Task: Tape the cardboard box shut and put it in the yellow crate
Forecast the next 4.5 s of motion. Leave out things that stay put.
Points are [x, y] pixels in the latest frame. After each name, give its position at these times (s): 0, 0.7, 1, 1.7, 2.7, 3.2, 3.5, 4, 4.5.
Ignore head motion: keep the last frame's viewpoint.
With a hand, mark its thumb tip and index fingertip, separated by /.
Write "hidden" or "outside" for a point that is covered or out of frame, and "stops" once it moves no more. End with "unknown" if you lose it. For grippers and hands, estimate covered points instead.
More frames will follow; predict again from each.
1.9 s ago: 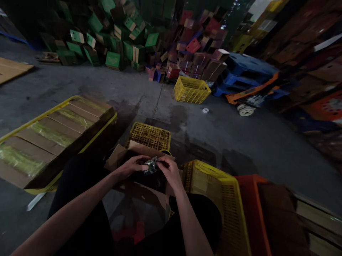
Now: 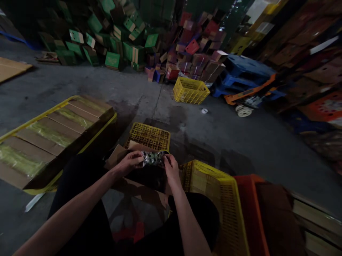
left hand: [145, 157]/[142, 158] [146, 159]/[148, 154] [146, 158]/[146, 153] [143, 155]/[148, 154] [145, 157]/[145, 157] [145, 156]/[146, 154] [146, 160]/[148, 153] [144, 154]/[145, 155] [146, 157]/[148, 152]
right hand: [165, 156]/[164, 157] [164, 156]/[164, 157] [158, 160]/[159, 156] [150, 168]/[153, 154] [160, 158]/[157, 154] [160, 158]/[157, 154] [160, 157]/[157, 153] [157, 159]/[154, 155] [159, 158]/[155, 156]

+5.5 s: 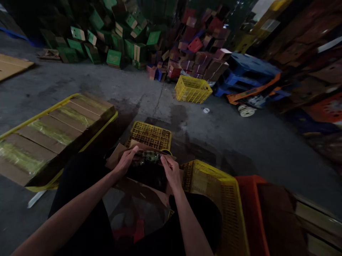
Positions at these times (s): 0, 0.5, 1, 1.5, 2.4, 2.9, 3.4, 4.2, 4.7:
green fruit in dotted plastic wrapper: [150, 156] [150, 158] [150, 161] [152, 159] [152, 160] [150, 160] [150, 160] [150, 161] [151, 163]
left hand: [139, 146]/[143, 150] [145, 154]/[145, 151] [146, 164]/[149, 155] [146, 155]/[145, 156] [149, 163]/[150, 154] [149, 166]/[150, 156] [150, 164]/[150, 154] [150, 168]/[151, 160] [151, 171]/[153, 158]
right hand: [162, 157]/[158, 153] [161, 157]/[157, 151] [160, 160]/[160, 157] [163, 159]/[163, 158] [163, 159]/[163, 158] [159, 160]/[158, 154] [157, 161]/[157, 160] [158, 159]/[156, 154] [159, 160]/[158, 160]

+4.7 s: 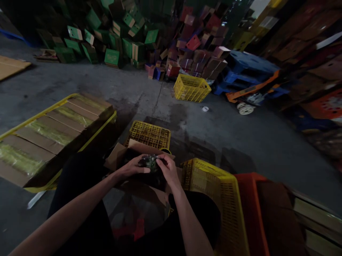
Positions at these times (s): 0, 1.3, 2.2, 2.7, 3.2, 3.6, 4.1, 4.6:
left hand: [149, 170]/[152, 157] [148, 168]/[148, 157] [148, 164]/[147, 149] [146, 159]/[151, 158] [143, 152]/[146, 153] [142, 155]/[144, 152] [144, 155]/[145, 153] [147, 162]/[149, 154]
right hand: [158, 159]/[157, 158] [156, 158]/[157, 152] [160, 157]/[158, 154] [158, 163]/[153, 158] [161, 157]/[161, 154] [163, 159]/[163, 158] [161, 179]/[158, 180] [163, 166]/[159, 166]

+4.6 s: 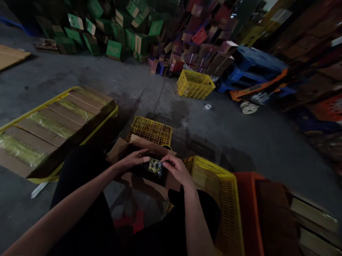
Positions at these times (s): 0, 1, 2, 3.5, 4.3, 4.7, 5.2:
yellow-green fruit in dotted plastic wrapper: [155, 166] [153, 158] [151, 154] stops
left hand: [149, 157]/[151, 150] [149, 157]/[151, 151] [144, 147]/[143, 150] [147, 154]/[151, 148] [148, 158]/[149, 146] [146, 149]/[148, 149] [143, 148]/[144, 149]
right hand: [165, 162]/[161, 162] [161, 157]/[163, 156] [164, 154]/[163, 154] [156, 157]/[155, 149] [160, 154]/[159, 150] [161, 155]/[161, 155] [162, 153]/[161, 153]

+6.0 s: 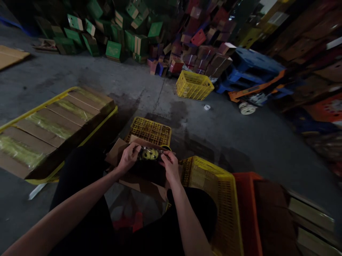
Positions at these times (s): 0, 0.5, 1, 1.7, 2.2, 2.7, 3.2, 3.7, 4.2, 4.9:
left hand: [140, 147]/[140, 149] [140, 147]/[142, 147] [144, 152]/[148, 149] [146, 159]/[148, 155] [148, 160]/[149, 148] [146, 155]/[147, 143] [150, 166]/[150, 150] [150, 166]/[151, 151] [149, 159]/[149, 148] [151, 169]/[153, 158]
right hand: [162, 153]/[162, 154] [162, 153]/[161, 153] [161, 156]/[159, 152] [165, 155]/[162, 156] [161, 155]/[161, 149] [159, 157]/[158, 156] [154, 160]/[153, 161] [159, 155]/[154, 157] [160, 156]/[162, 155] [157, 157]/[156, 157]

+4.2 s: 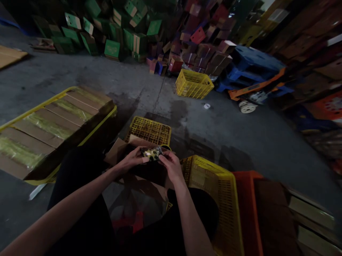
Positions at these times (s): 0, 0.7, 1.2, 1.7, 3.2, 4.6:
yellow-green fruit in dotted plastic wrapper: [152, 154] [149, 160] [147, 158] [146, 157] [150, 153] [148, 156]
left hand: [148, 159]/[148, 148] [151, 169]/[152, 158] [149, 165]/[149, 153] [150, 164]/[148, 148] [143, 149]/[143, 150] [149, 162]/[149, 146]
right hand: [160, 155]/[162, 155] [157, 156]/[156, 157] [158, 158]/[155, 153] [155, 157]/[151, 152] [157, 157]/[159, 155] [161, 154]/[159, 151]

